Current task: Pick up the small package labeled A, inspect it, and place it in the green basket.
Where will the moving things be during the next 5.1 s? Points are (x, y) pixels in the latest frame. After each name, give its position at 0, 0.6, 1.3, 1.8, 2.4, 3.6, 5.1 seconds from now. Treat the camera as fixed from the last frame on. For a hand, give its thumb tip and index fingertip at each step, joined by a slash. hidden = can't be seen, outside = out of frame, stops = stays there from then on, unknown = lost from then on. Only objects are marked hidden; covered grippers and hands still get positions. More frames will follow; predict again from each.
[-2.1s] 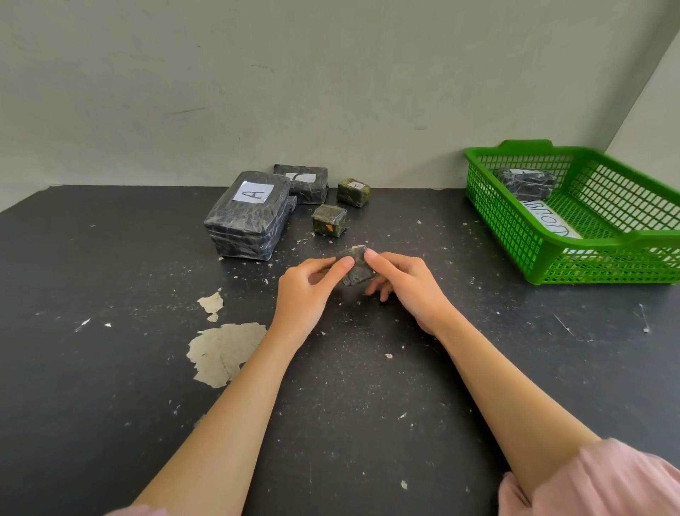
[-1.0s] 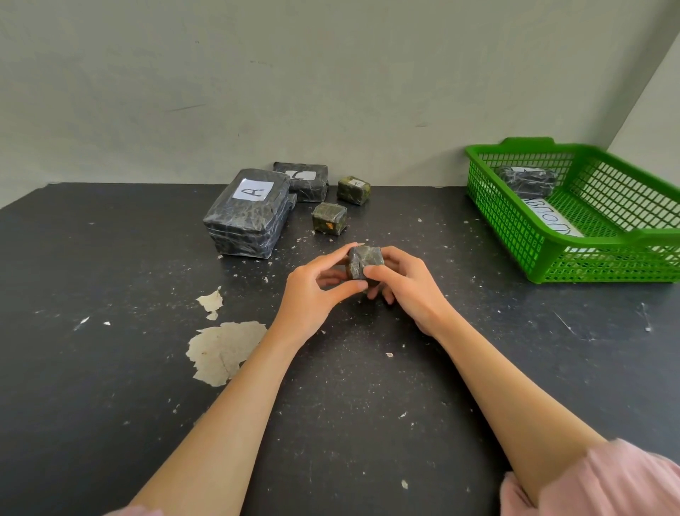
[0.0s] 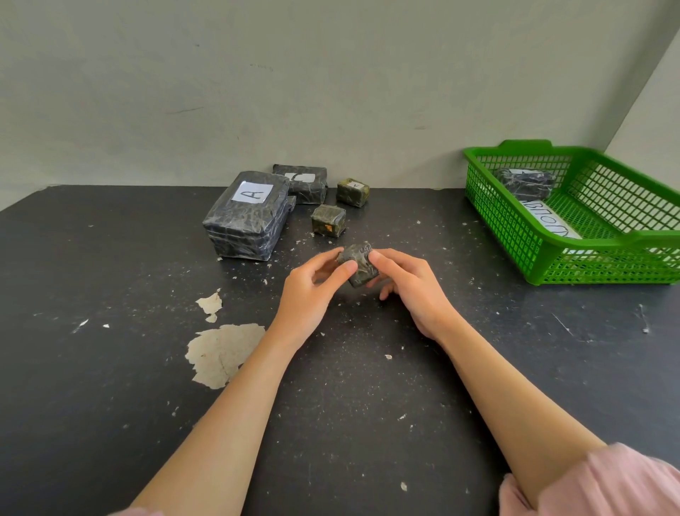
left hand: (354, 263)/(345, 241) (368, 285)/(362, 244) (367, 283)/(360, 246) (363, 279)/(357, 245) (351, 270)/(348, 243) (355, 271)/(349, 244) (342, 266)/(344, 236)
right hand: (371, 251)/(357, 253) (363, 258)/(365, 256) (373, 257)/(366, 256) (367, 265)/(364, 251) (366, 255)/(373, 245) (373, 259)/(368, 254) (362, 262)/(365, 245)

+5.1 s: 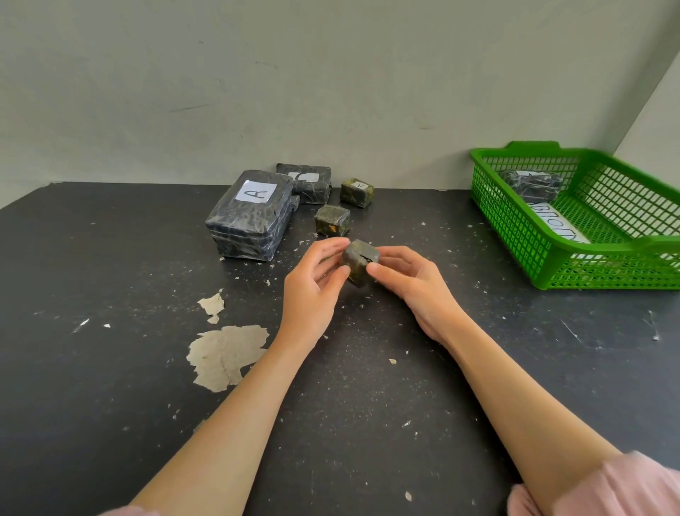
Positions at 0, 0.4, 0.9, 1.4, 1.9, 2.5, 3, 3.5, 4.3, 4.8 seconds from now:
small dark wrapped package labeled A: (360, 262) (395, 232) (579, 176) (528, 191) (532, 192) (530, 200) (530, 197) (503, 195) hidden hidden
left hand: (346, 268)/(349, 238) (378, 234)/(384, 210) (519, 175)/(512, 160) (512, 181)/(509, 167) (512, 181)/(508, 166) (512, 181)/(509, 165) (514, 181)/(509, 165) (514, 180)/(508, 164) (347, 217)/(343, 207) (318, 265)/(310, 242)
right hand: (367, 264)/(369, 247) (399, 228)/(405, 217) (572, 186)/(567, 162) (520, 211)/(520, 187) (541, 204)/(535, 181) (531, 202)/(527, 184) (533, 206)/(531, 184) (499, 208)/(499, 182) (392, 200)/(396, 201) (328, 227)/(345, 201)

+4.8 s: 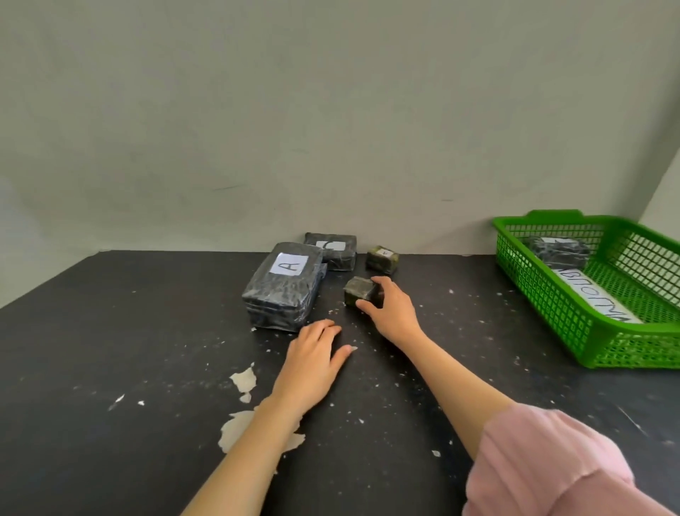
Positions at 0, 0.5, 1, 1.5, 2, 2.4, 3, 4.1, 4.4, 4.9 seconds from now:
small package labeled A with orange spot: (362, 293) (383, 330) (378, 335) (382, 337) (383, 338) (389, 339) (379, 329) (384, 332) (382, 330) (377, 328)
left hand: (350, 338)/(340, 313) (344, 320)/(344, 311) (362, 332)/(360, 308) (369, 341)/(365, 311) (376, 354)/(365, 311) (381, 357)/(368, 311) (375, 342)/(364, 311) (381, 350)/(370, 314) (378, 348)/(368, 314) (370, 329)/(366, 317)
right hand: (357, 298)/(374, 271) (381, 349)/(390, 310) (385, 335)/(382, 315) (387, 331)/(387, 317) (393, 323)/(388, 322) (381, 325)/(391, 320) (386, 347)/(383, 316) (383, 325)/(384, 312) (388, 326)/(382, 312) (391, 316)/(380, 330)

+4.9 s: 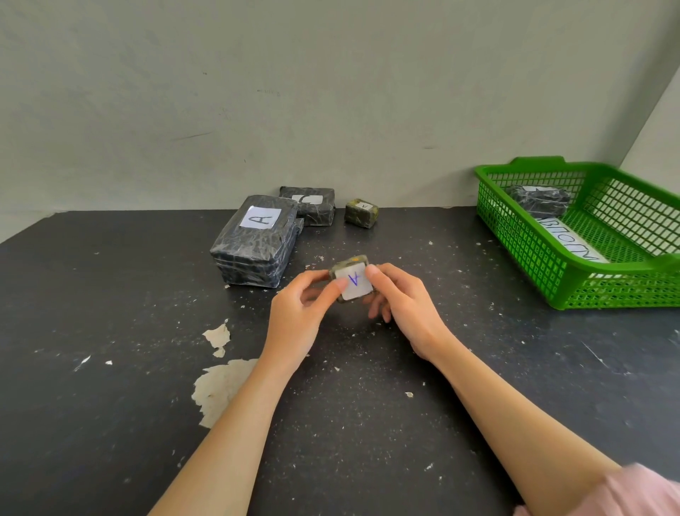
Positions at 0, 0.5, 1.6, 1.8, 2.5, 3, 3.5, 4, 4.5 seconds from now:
small package labeled A with orange spot: (353, 279) (365, 284) (363, 283) (365, 284) (359, 274) (364, 287) (359, 283) (352, 273) (360, 280)
left hand: (345, 280)/(341, 268) (364, 307)/(353, 262) (359, 304)/(348, 260) (360, 304)/(348, 261) (362, 296)/(342, 251) (363, 305)/(355, 267) (360, 301)/(350, 265) (340, 283)/(339, 254) (347, 284)/(351, 261)
right hand: (366, 265)/(356, 280) (359, 271)/(363, 264) (373, 285)/(362, 269) (376, 278)/(363, 271) (370, 263)/(358, 277) (354, 277)/(357, 277) (367, 277)/(354, 277) (368, 268)/(359, 258) (361, 274)/(362, 264)

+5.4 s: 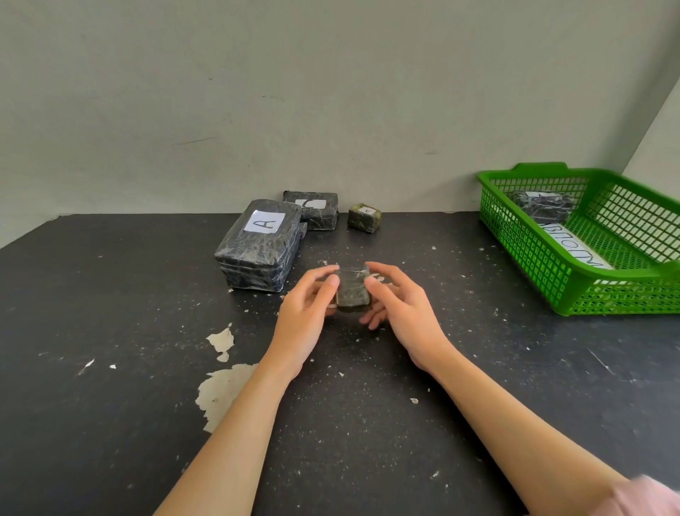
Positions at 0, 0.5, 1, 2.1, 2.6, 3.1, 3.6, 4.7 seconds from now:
small package labeled A with orange spot: (352, 289) (350, 287) (352, 289) (566, 172) (576, 205) (552, 232) (548, 215) (541, 218)
left hand: (337, 276)/(345, 266) (352, 285)/(344, 258) (350, 285)/(346, 257) (511, 197)/(496, 181) (536, 205)/(522, 177) (541, 207)/(527, 186) (541, 207)/(527, 187) (529, 210)/(507, 186)
right hand: (366, 278)/(361, 265) (363, 268)/(355, 292) (365, 273)/(353, 290) (562, 179)/(582, 152) (589, 226)/(567, 193) (560, 238)/(553, 217) (557, 228)/(548, 204) (552, 214)/(540, 205)

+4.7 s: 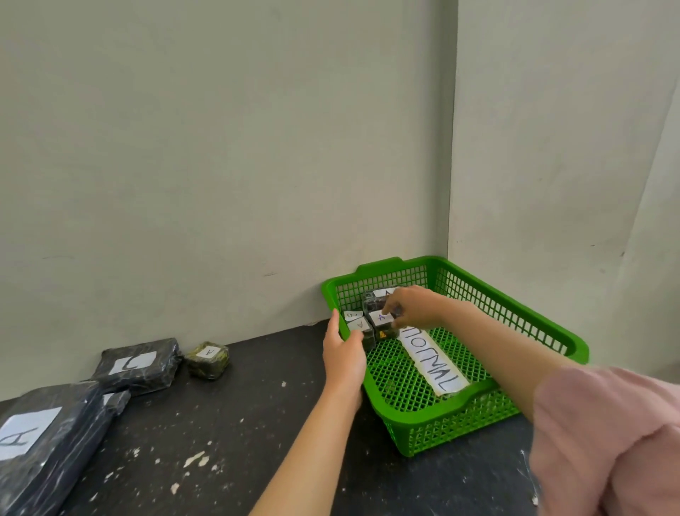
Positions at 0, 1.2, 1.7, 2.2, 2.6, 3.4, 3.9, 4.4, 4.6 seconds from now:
small olive-green package labeled A: (207, 360) (202, 360) (190, 421) (179, 493) (181, 504) outside (171, 515) outside outside
left hand: (357, 329)/(336, 303) (132, 497)/(142, 454) (132, 503)/(141, 464) outside/(156, 463) outside/(150, 482) outside/(137, 487) outside/(143, 480) outside/(131, 490) (125, 515)/(128, 508)
right hand: (389, 320)/(380, 309) (198, 370)/(214, 339) (186, 444)/(204, 391) outside/(190, 458) outside/(194, 466) outside/(186, 481) outside/(186, 485) outside/(177, 490) outside/(170, 497)

